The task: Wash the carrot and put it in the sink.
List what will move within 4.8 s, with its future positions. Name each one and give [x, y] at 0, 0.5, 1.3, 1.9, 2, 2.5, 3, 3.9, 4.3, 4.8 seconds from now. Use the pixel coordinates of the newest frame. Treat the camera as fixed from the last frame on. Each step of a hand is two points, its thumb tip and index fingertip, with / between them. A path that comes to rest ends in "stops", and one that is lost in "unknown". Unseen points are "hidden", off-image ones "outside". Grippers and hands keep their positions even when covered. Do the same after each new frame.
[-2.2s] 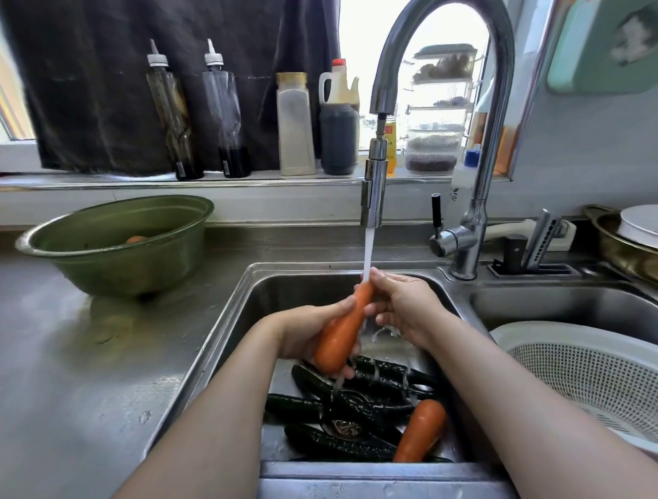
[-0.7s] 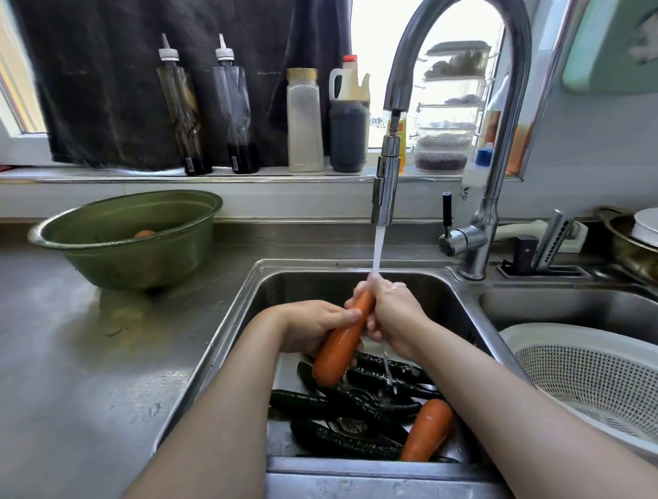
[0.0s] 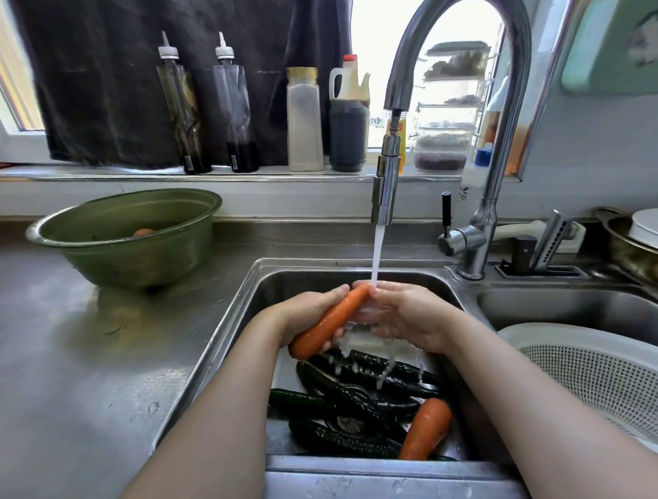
smooth orange carrot: [330, 323] [336, 317] [343, 310] [339, 319] [339, 315] [338, 316] [332, 315] [334, 310] [335, 309] [361, 301]
left hand: [350, 285]/[351, 323] [361, 298]/[351, 312] [361, 284]/[366, 310] [365, 288]/[368, 314] [362, 294]/[362, 306] [354, 282]/[361, 315] [350, 280]/[349, 315] [343, 285]/[354, 315] [347, 279]/[356, 318] [366, 285]/[372, 305]
right hand: [368, 289]/[351, 290] [380, 280]/[362, 287] [370, 273]/[368, 269] [364, 280]/[360, 272] [367, 268]/[361, 271] [370, 272]/[358, 273] [366, 280]/[354, 280] [381, 273]/[375, 267] [355, 294]/[348, 272] [379, 261]/[378, 270]

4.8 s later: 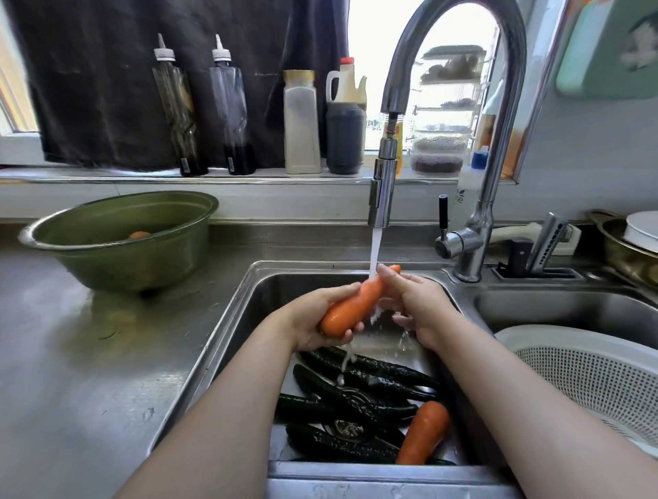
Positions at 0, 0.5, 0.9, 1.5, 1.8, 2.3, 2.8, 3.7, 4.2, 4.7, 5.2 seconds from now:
smooth orange carrot: [359, 305] [376, 292] [355, 294] [345, 292] [365, 328] [358, 387] stops
long orange carrot with dark blemishes: [139, 236] [139, 236] [139, 236] [139, 236] [139, 236] [139, 236] [139, 236] [131, 245] [155, 206] [273, 233] [360, 325]
left hand: [363, 288]/[370, 308] [362, 290]/[373, 295] [332, 299]/[349, 314] [318, 290]/[330, 298] [349, 315]/[348, 321] [339, 341]/[336, 343] [278, 229]/[279, 237] [116, 225]/[134, 214] [117, 222]/[130, 182] [241, 236]/[248, 203] [330, 303]/[339, 315]
right hand: [376, 264]/[375, 272] [410, 256]/[397, 265] [394, 260]/[377, 269] [381, 282]/[376, 270] [386, 342]/[383, 335] [353, 374]/[369, 375] [279, 237]/[274, 246] [118, 262]/[129, 253] [154, 203]/[156, 207] [251, 228]/[261, 244] [372, 309]/[353, 313]

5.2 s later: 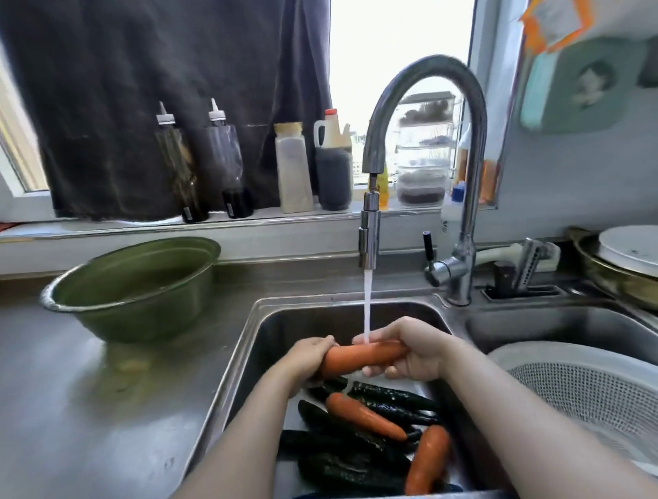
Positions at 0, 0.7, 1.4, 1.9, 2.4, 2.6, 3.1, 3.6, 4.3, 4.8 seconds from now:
long orange carrot with dark blemishes: [362, 356] [376, 342] [372, 349] [349, 348] [384, 374] [378, 373] [380, 380] [381, 380] [375, 370] [367, 354]
left hand: [332, 337]/[341, 348] [369, 330]/[389, 360] [368, 342]/[371, 346] [340, 320]/[339, 335] [356, 321]/[371, 320] [354, 317]/[371, 316] [359, 322]/[369, 316] [352, 318]/[367, 320] [353, 316]/[365, 326] [367, 351]/[375, 358]
right hand: [371, 343]/[353, 347] [374, 317]/[375, 321] [380, 326]/[377, 343] [351, 344]/[360, 351] [364, 331]/[361, 364] [364, 323]/[350, 351] [366, 321]/[349, 346] [358, 323]/[351, 353] [363, 322]/[349, 334] [371, 320]/[381, 313]

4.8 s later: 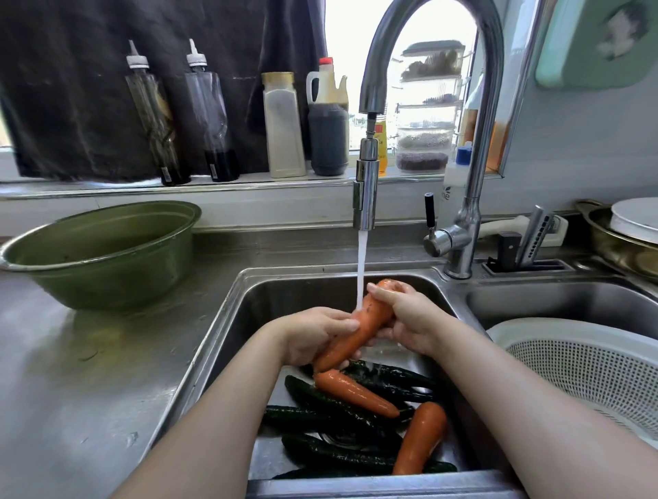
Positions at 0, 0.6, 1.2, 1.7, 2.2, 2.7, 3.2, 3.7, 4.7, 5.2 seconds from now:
long orange carrot with dark blemishes: [358, 326] [358, 320] [348, 326] [349, 325] [351, 326] [347, 324] [339, 328] [350, 324] [358, 324] [352, 324]
left hand: [358, 322]/[367, 331] [362, 297]/[366, 314] [357, 307]/[371, 311] [351, 301]/[365, 320] [360, 310]/[372, 301] [357, 295]/[365, 313] [351, 303]/[358, 316] [359, 339]/[367, 319] [360, 324]/[371, 326] [357, 324]/[369, 315]
right hand: [363, 290]/[375, 284] [364, 291]/[371, 291] [363, 292]/[371, 287] [359, 290]/[370, 288] [362, 286]/[373, 281] [362, 281]/[358, 292] [375, 283]/[363, 292] [356, 299]/[376, 286] [378, 279]/[384, 284] [369, 282]/[374, 278]

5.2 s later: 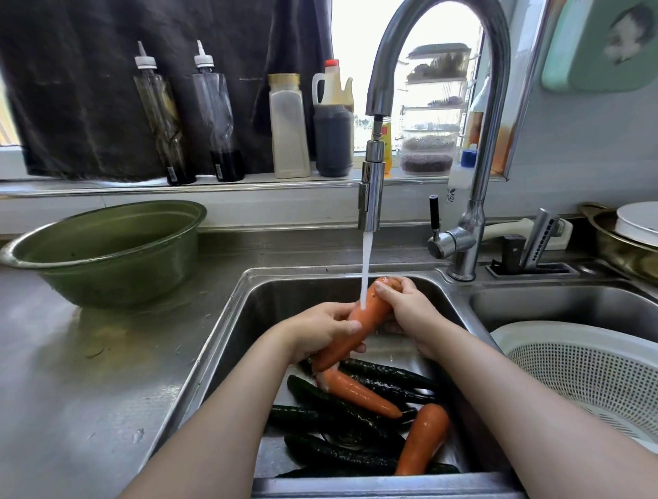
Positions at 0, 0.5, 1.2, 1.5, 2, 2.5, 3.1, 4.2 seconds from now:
long orange carrot with dark blemishes: [356, 325] [351, 329] [344, 326] [353, 323] [364, 317] stops
left hand: [361, 325]/[373, 316] [348, 332]/[365, 321] [346, 314]/[359, 307] [363, 302]/[363, 307] [370, 295]/[371, 322] [381, 310]/[377, 320] [373, 303]/[377, 314] [372, 300]/[374, 318]
right hand: [373, 283]/[377, 280] [361, 324]/[364, 302] [366, 284]/[365, 296] [375, 286]/[364, 298] [380, 280]/[370, 290] [377, 282]/[369, 293] [377, 278]/[371, 286] [379, 274]/[373, 282]

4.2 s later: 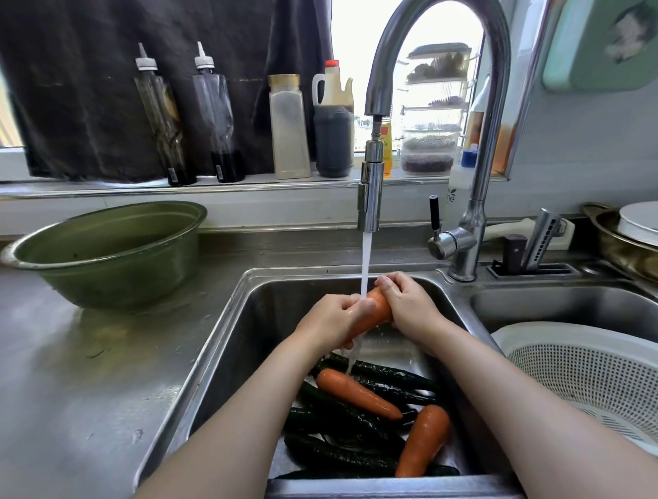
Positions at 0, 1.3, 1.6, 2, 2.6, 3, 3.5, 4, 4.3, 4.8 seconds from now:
long orange carrot with dark blemishes: [366, 316] [361, 323] [352, 335] [354, 327] [326, 331] [328, 330] [324, 327] [328, 323] [336, 325] [334, 323]
left hand: [372, 300]/[374, 319] [371, 293]/[367, 318] [362, 320]/[372, 316] [362, 294]/[362, 325] [334, 287]/[334, 341] [353, 323]/[346, 320] [343, 319]/[343, 323] [337, 321]/[338, 322] [343, 329]/[344, 322] [338, 327]/[342, 317]
right hand: [379, 275]/[373, 283] [367, 279]/[374, 290] [373, 279]/[377, 293] [367, 278]/[374, 292] [343, 304]/[340, 296] [362, 288]/[351, 287] [352, 308]/[344, 293] [350, 313]/[340, 298] [342, 298]/[343, 304] [344, 296]/[344, 300]

